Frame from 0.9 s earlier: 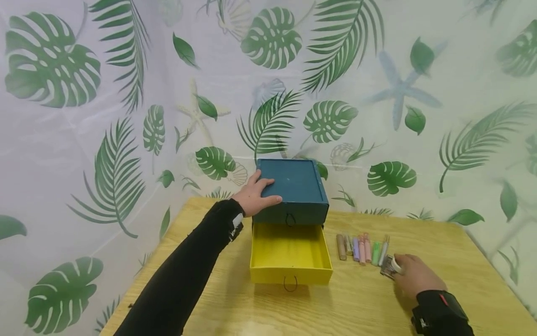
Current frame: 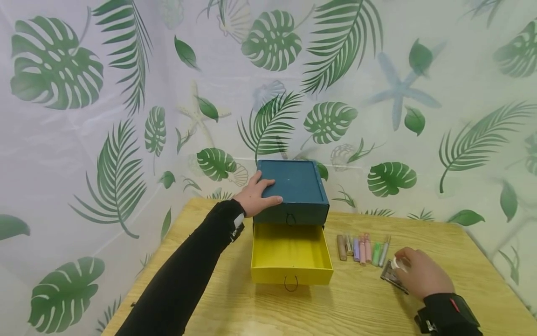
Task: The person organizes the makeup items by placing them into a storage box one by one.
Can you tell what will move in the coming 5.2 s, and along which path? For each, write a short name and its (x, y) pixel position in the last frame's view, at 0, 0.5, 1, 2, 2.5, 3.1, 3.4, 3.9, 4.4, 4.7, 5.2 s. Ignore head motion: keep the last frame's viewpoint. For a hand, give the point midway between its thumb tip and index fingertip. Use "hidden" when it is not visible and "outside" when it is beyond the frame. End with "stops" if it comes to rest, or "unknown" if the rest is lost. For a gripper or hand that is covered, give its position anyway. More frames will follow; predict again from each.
round white compact: (399, 265) (356, 247) (321, 252) (280, 255) (270, 255) stops
small clear case with red makeup: hidden hidden (403, 277) (403, 277) (403, 277) (403, 277) (401, 276) (398, 275) (396, 274) (394, 273) (384, 263)
right hand: (391, 254) (352, 241) (320, 245) (282, 247) (275, 250) (290, 244) (325, 242) (384, 257) (388, 266) (386, 268) (370, 254)

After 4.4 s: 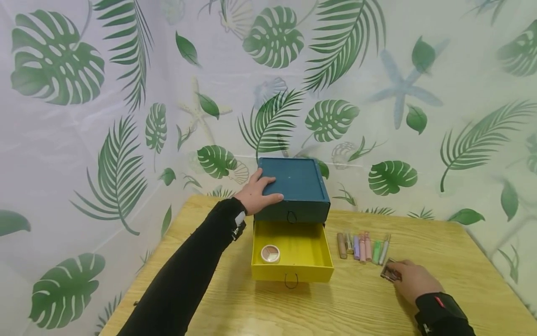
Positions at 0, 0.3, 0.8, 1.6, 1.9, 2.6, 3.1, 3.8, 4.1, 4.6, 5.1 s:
small clear case with red makeup: (396, 273) (394, 271) (385, 262) (318, 254) (298, 256) (285, 248) stops
right hand: (388, 265) (386, 266) (371, 252) (318, 248) (300, 249) (287, 245) (289, 241) (328, 228) (365, 238) (378, 261) (380, 263)

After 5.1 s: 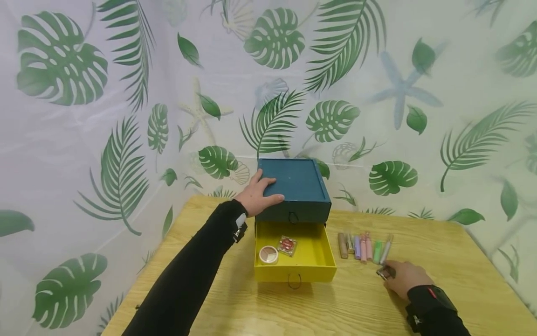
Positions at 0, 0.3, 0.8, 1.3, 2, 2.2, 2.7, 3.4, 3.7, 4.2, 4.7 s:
brown eyeshadow palette: (388, 273) (384, 260) (355, 244) (316, 247) (301, 249) (301, 249) (299, 250) (305, 249) stops
right hand: (381, 263) (377, 251) (349, 236) (316, 243) (305, 247) (305, 247) (306, 246) (301, 257) (302, 279) (300, 287) (299, 286)

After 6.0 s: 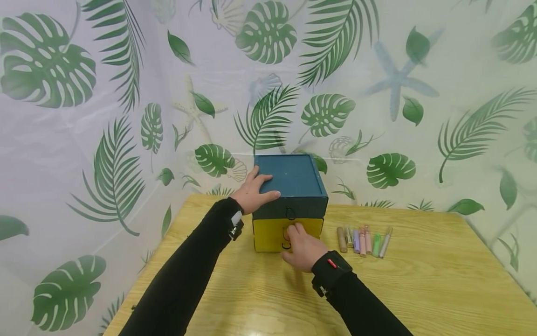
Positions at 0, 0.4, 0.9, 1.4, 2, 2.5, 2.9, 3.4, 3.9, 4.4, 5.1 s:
yellow drawer with loop handle: (284, 245) (284, 245) (284, 245) (287, 245) (288, 253) (290, 267) stops
brown lipstick tube: (341, 239) (341, 239) (341, 239) (341, 239) (341, 239) (341, 239) (341, 239) (341, 239) (341, 239) (338, 239) (335, 259)
right hand: (292, 241) (291, 238) (296, 247) (293, 252) (294, 270) (298, 292) (301, 293) (338, 251) (337, 246) (337, 243) (340, 253)

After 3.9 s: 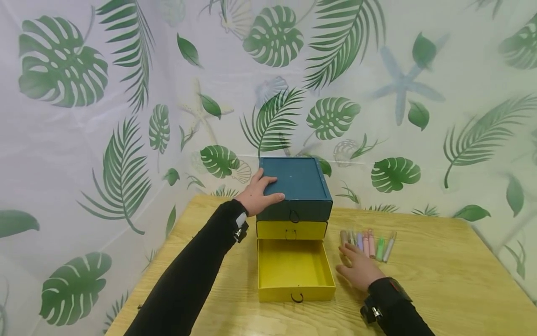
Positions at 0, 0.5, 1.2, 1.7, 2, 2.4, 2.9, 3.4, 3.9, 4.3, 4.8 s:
brown lipstick tube: (344, 241) (341, 242) (339, 262) (337, 250) (323, 254) (306, 279) (304, 283) stops
pair of slim metallic lip gloss tubes: (352, 238) (352, 238) (352, 238) (352, 238) (352, 238) (352, 238) (352, 238) (352, 238) (352, 238) (351, 237) (341, 251)
right hand: (340, 248) (341, 246) (343, 256) (343, 246) (332, 249) (316, 266) (316, 264) (322, 248) (345, 234) (347, 238) (344, 246)

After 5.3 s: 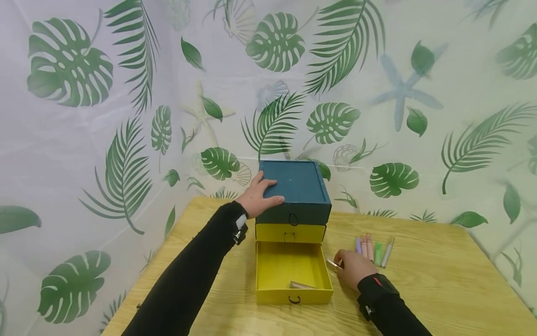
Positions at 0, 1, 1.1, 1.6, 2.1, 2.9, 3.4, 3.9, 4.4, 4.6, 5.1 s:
pair of slim metallic lip gloss tubes: (335, 266) (353, 307) (353, 305) (344, 266) (306, 263) (300, 278) (300, 280) (306, 280) stops
right hand: (339, 258) (344, 274) (346, 283) (340, 255) (307, 253) (301, 266) (301, 266) (313, 248) (351, 241) stops

